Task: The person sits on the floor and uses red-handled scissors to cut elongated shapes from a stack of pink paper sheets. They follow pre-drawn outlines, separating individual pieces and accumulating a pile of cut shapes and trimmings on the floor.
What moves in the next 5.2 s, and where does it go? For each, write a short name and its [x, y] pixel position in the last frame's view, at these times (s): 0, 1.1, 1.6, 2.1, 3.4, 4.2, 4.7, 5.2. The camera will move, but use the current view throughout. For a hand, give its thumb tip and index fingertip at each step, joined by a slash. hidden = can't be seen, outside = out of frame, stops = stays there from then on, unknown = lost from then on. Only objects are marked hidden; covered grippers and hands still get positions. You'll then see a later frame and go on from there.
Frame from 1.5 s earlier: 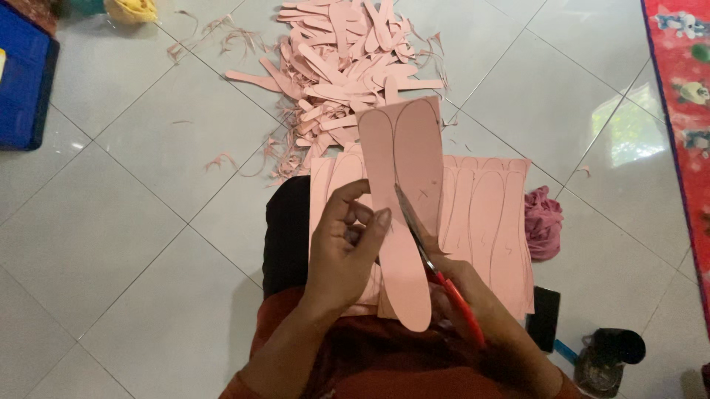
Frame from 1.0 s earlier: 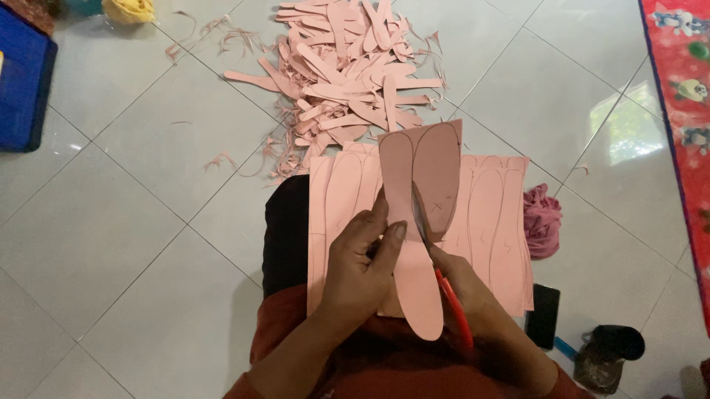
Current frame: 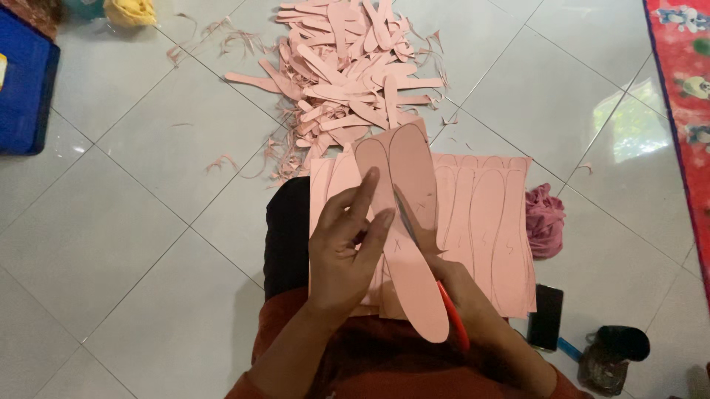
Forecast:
red-handled scissors: [428, 264] [425, 241] [423, 240] [433, 251] [435, 251] [432, 258] [441, 255] [440, 250]
elongated pink paper shape: [397, 238] [408, 247] [409, 255] [420, 267] [413, 282] [413, 290] [414, 295] [393, 296]
pink paper offcut with flared end: [415, 183] [430, 195] [428, 200] [437, 204] [449, 206] [447, 210] [462, 213] [462, 214]
left hand: [388, 218]/[373, 171] [402, 230]/[389, 184] [399, 218]/[386, 179] [406, 229]/[396, 187] [402, 237]/[406, 204] [404, 239]/[407, 208] [416, 248]/[424, 214] [407, 241]/[417, 205]
right hand: [408, 285]/[398, 268] [403, 291]/[406, 255] [411, 282]/[406, 264] [421, 274]/[413, 263] [436, 269]/[420, 242] [426, 272]/[407, 256] [438, 269]/[429, 221] [445, 270]/[422, 271]

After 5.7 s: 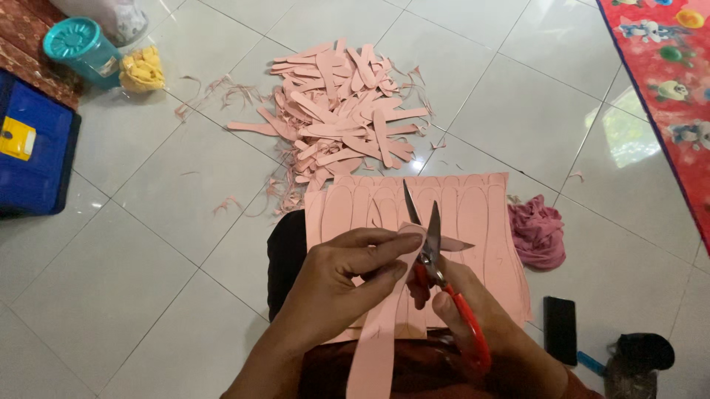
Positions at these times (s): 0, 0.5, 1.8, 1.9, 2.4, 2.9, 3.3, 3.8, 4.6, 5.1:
red-handled scissors: [432, 269] [433, 285] [440, 274] [445, 279] [461, 293] [429, 265] [441, 237] [439, 249] [433, 269] [432, 271]
elongated pink paper shape: [378, 327] [359, 337] [322, 252] [324, 261] [335, 301] [279, 276] [357, 209] [333, 223] [324, 239] [321, 224]
pink paper offcut with flared end: [453, 245] [448, 257] [449, 251] [455, 257] [480, 278] hidden hidden hidden [320, 261] [315, 254]
left hand: [399, 271]/[416, 239] [385, 281]/[405, 250] [400, 233]/[398, 208] [404, 235]/[404, 211] [423, 258]/[426, 229] [396, 238]/[399, 211] [412, 204]/[417, 192] [410, 217]/[408, 208] [404, 233]/[402, 221] [398, 231]/[396, 216]
right hand: [437, 289]/[407, 269] [435, 303]/[414, 296] [447, 292]/[409, 292] [452, 295]/[411, 294] [470, 316]/[420, 285] [437, 284]/[396, 280] [448, 255]/[413, 255] [454, 272]/[413, 269] [428, 285]/[418, 289] [432, 292]/[422, 299]

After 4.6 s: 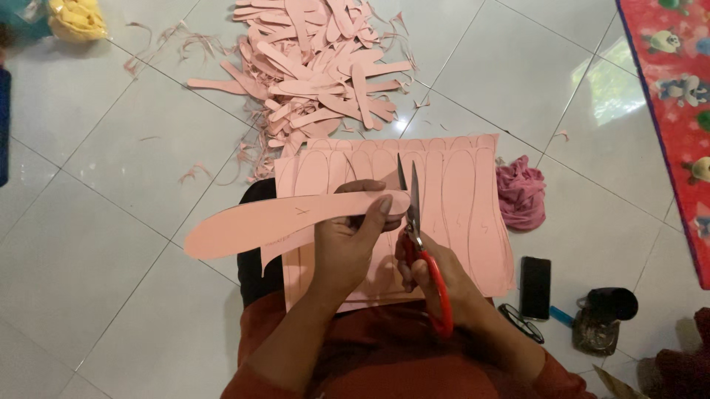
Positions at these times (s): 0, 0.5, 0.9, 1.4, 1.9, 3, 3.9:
red-handled scissors: [416, 239] [415, 241] [415, 241] [419, 251] [419, 260] [410, 255] [429, 242]
elongated pink paper shape: [300, 212] [295, 195] [294, 178] [305, 175] [314, 162] [264, 212] hidden
pink paper offcut with flared end: [291, 243] [284, 234] [292, 222] [286, 225] [286, 225] [286, 225] [300, 216]
left hand: [386, 203]/[384, 189] [379, 201]/[378, 184] [386, 203]/[361, 164] [395, 220]/[376, 176] [390, 229]/[370, 172] [355, 193]/[339, 171] [372, 228]/[363, 186]
right hand: [411, 257]/[401, 259] [415, 263]/[405, 269] [408, 266]/[405, 268] [425, 275]/[400, 266] [422, 283]/[415, 289] [413, 277]/[392, 277] [430, 254]/[409, 262]

